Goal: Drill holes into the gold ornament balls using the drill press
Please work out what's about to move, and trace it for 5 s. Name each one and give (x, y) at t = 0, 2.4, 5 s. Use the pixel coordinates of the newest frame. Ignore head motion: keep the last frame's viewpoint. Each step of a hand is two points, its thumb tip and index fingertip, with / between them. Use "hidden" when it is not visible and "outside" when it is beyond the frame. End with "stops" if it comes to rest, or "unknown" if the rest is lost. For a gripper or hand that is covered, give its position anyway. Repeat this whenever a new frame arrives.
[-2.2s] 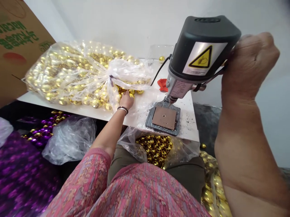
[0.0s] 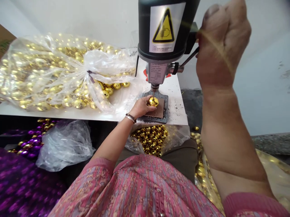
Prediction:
drill press lever with red knob: (193, 55) (188, 65) (191, 51)
left hand: (156, 109)/(154, 97) (112, 101)/(112, 95) (140, 96)/(142, 96)
right hand: (210, 16)/(218, 36) (204, 39)/(198, 57) outside/(203, 18)

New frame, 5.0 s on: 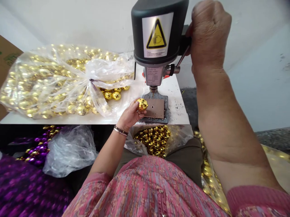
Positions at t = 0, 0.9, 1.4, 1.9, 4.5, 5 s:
drill press lever with red knob: (185, 52) (185, 52) (186, 62) (183, 78) hidden hidden
gold ornament ball: (142, 104) (152, 103) (154, 103) (154, 103) hidden hidden
gold ornament ball: (116, 95) (116, 95) (116, 95) (116, 95) (149, 104) (153, 104)
left hand: (140, 99)/(142, 98) (155, 109)/(152, 98) (156, 110)/(154, 98) (156, 110)/(155, 98) (151, 108)/(149, 100) (153, 111)/(153, 100)
right hand: (202, 3)/(194, 21) outside/(198, 21) (195, 33)/(202, 46) (182, 81)/(181, 84) unknown

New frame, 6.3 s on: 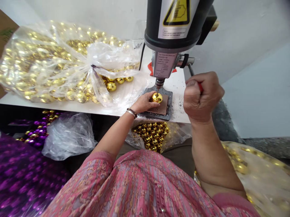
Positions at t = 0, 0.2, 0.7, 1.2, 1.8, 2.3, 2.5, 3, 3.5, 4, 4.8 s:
drill press lever with red knob: (193, 75) (191, 76) (201, 58) (198, 59) (197, 60) (197, 61) (198, 58) (201, 42) (201, 40) (203, 51) (194, 73)
gold ornament ball: (157, 98) (157, 98) (154, 104) hidden hidden hidden hidden hidden hidden hidden hidden
gold ornament ball: hidden hidden hidden hidden (136, 95) (144, 98) (146, 98) (151, 97) (155, 97) stops
left hand: (158, 105)/(159, 96) (158, 105)/(158, 95) (158, 111)/(157, 101) (119, 81)/(118, 82) (134, 88)/(140, 89) (148, 104)/(146, 94) (150, 101)/(148, 94) (154, 100)/(151, 95) (157, 103)/(157, 94) stops
right hand: (191, 82)/(185, 84) (186, 88)/(181, 88) (222, 24)/(210, 44) (218, 40)/(206, 54) (210, 40)/(208, 56) (210, 44)/(207, 58) (216, 32)/(213, 52) outside/(222, 4) outside/(222, 2) (220, 14)/(230, 32) (190, 79)/(185, 80)

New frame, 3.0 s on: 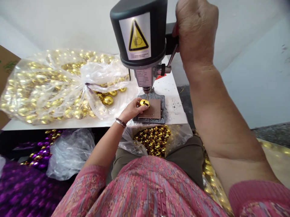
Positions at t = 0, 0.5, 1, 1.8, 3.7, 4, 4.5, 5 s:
drill press lever with red knob: (174, 53) (173, 52) (173, 63) (172, 80) (176, 53) (175, 53) (175, 53) (173, 64)
gold ornament ball: (108, 100) (108, 100) (108, 100) (108, 100) (117, 102) (138, 104) (146, 104) (150, 104)
left hand: (148, 107)/(145, 102) (151, 109)/(150, 100) (153, 110)/(151, 100) (153, 110)/(151, 100) (121, 106)/(119, 99) (140, 105)/(141, 103) (150, 107)/(147, 101) (153, 110)/(150, 101)
right hand: outside/(180, 25) outside/(179, 24) (177, 34)/(189, 47) (170, 86)/(167, 87) (186, 7)/(184, 28) (186, 0)/(180, 23) outside/(182, 21) unknown

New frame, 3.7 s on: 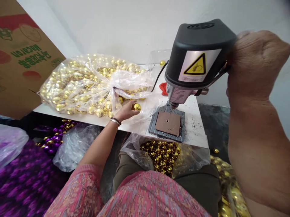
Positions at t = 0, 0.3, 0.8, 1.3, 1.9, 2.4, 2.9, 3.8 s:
drill press lever with red knob: (218, 76) (218, 76) (216, 75) (214, 87) (210, 102) (207, 105) (219, 82) (218, 84)
gold ornament ball: (136, 107) (160, 115) (169, 116) (171, 118) (170, 118) (170, 119) (166, 128) hidden
left hand: (139, 112)/(138, 104) (162, 116)/(161, 114) (169, 120)/(166, 113) (171, 124)/(169, 113) (171, 123)/(169, 112) (171, 123)/(170, 113) (171, 134)/(168, 126) (138, 99)/(137, 98)
right hand: (241, 37)/(238, 57) (243, 32)/(235, 51) (240, 26)/(234, 49) unknown

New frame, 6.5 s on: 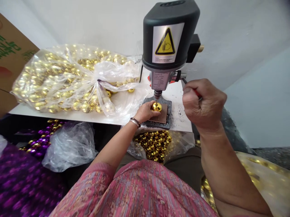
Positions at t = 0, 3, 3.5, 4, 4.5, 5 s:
drill press lever with red knob: (187, 84) hidden hidden hidden (189, 62) (189, 62)
gold ornament ball: hidden (144, 109) (143, 107) (146, 107) (152, 106) (155, 107)
left hand: (159, 113)/(158, 106) (143, 109)/(144, 107) (142, 105)/(143, 103) (150, 110)/(148, 103) (155, 110)/(154, 104) (159, 113)/(156, 102)

